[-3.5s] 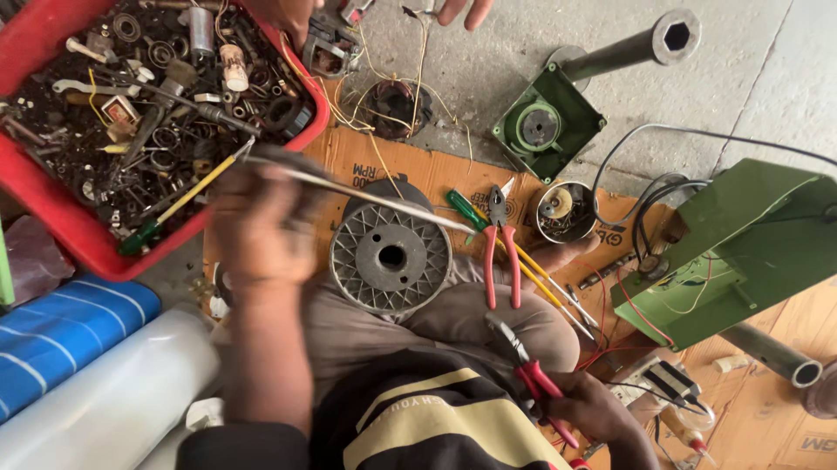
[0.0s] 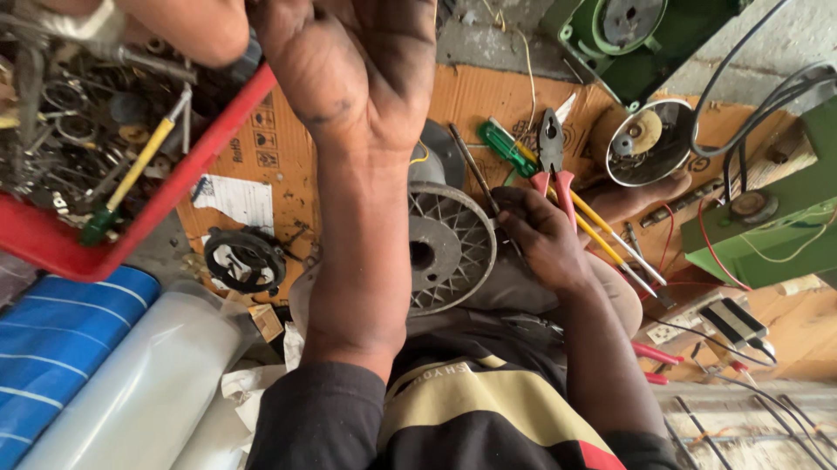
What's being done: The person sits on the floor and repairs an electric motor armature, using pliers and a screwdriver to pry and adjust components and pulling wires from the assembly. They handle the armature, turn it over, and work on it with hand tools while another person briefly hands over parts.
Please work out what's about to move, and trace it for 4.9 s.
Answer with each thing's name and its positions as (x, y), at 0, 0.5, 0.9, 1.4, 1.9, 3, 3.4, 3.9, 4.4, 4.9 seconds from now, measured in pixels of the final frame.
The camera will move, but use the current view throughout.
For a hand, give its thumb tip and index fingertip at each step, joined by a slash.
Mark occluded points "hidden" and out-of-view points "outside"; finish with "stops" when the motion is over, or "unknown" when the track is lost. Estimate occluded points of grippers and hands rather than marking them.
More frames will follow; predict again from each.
long thin metal rod tool: (483, 185) (462, 146) hidden hidden hidden (473, 158) stops
left hand: outside outside outside outside outside outside outside (206, 13)/outside (185, 2)/outside (193, 10)/outside
right hand: (502, 216)/(495, 196) (484, 188)/(486, 160) (450, 4)/outside outside outside outside outside (396, 6)/outside (400, 7)/outside (394, 28)/outside

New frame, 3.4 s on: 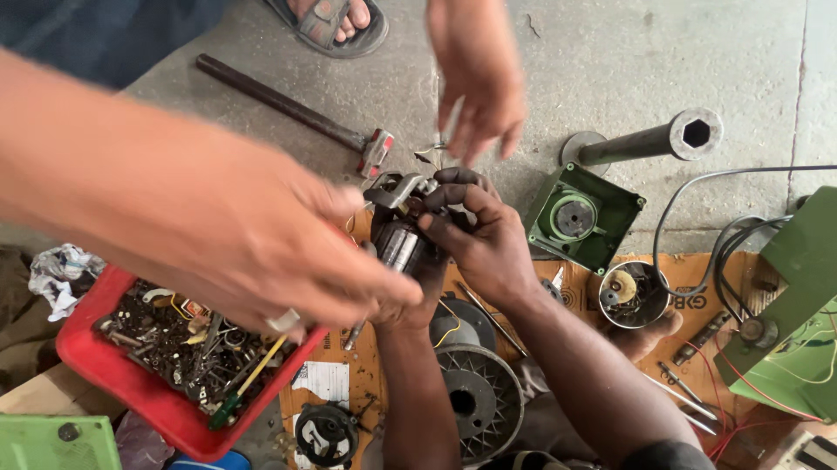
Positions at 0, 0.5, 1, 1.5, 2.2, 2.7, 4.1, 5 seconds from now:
motor armature with metal end bracket: (403, 232) (382, 255) (375, 252) (375, 254) (414, 225) (469, 228) (500, 237) (492, 247)
left hand: (338, 143)/(408, 141) (334, 271)/(382, 204) (325, 267)/(366, 201) (327, 270)/(361, 205) (387, 238)/(399, 190) (411, 220)/(399, 194) (462, 247)/(454, 209) (471, 246)/(458, 204)
right hand: (425, 224)/(428, 208) (423, 250)/(413, 226) (425, 250)/(430, 219) (424, 258)/(424, 230) (414, 264)/(433, 231) (494, 260)/(479, 244) (528, 277)/(519, 231) (534, 274)/(505, 244)

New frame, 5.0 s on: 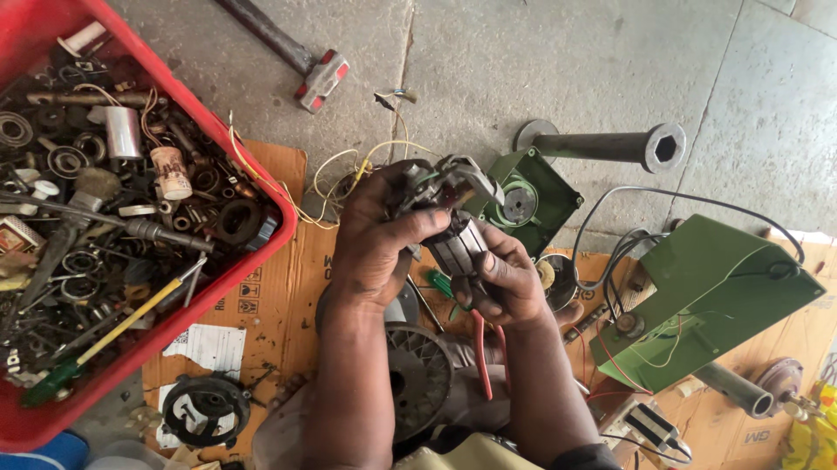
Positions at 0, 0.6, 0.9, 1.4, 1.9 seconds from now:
motor armature with metal end bracket: (450, 222) (457, 239) (454, 244) (450, 239) (450, 230)
left hand: (435, 218)/(424, 168) (436, 261)/(427, 187) (427, 276)/(427, 208) (434, 268)/(430, 194) (440, 233)/(433, 168)
right hand: (488, 258)/(456, 219) (473, 295)/(456, 251) (454, 305)/(450, 256) (448, 285)/(444, 248) (472, 267)/(451, 222)

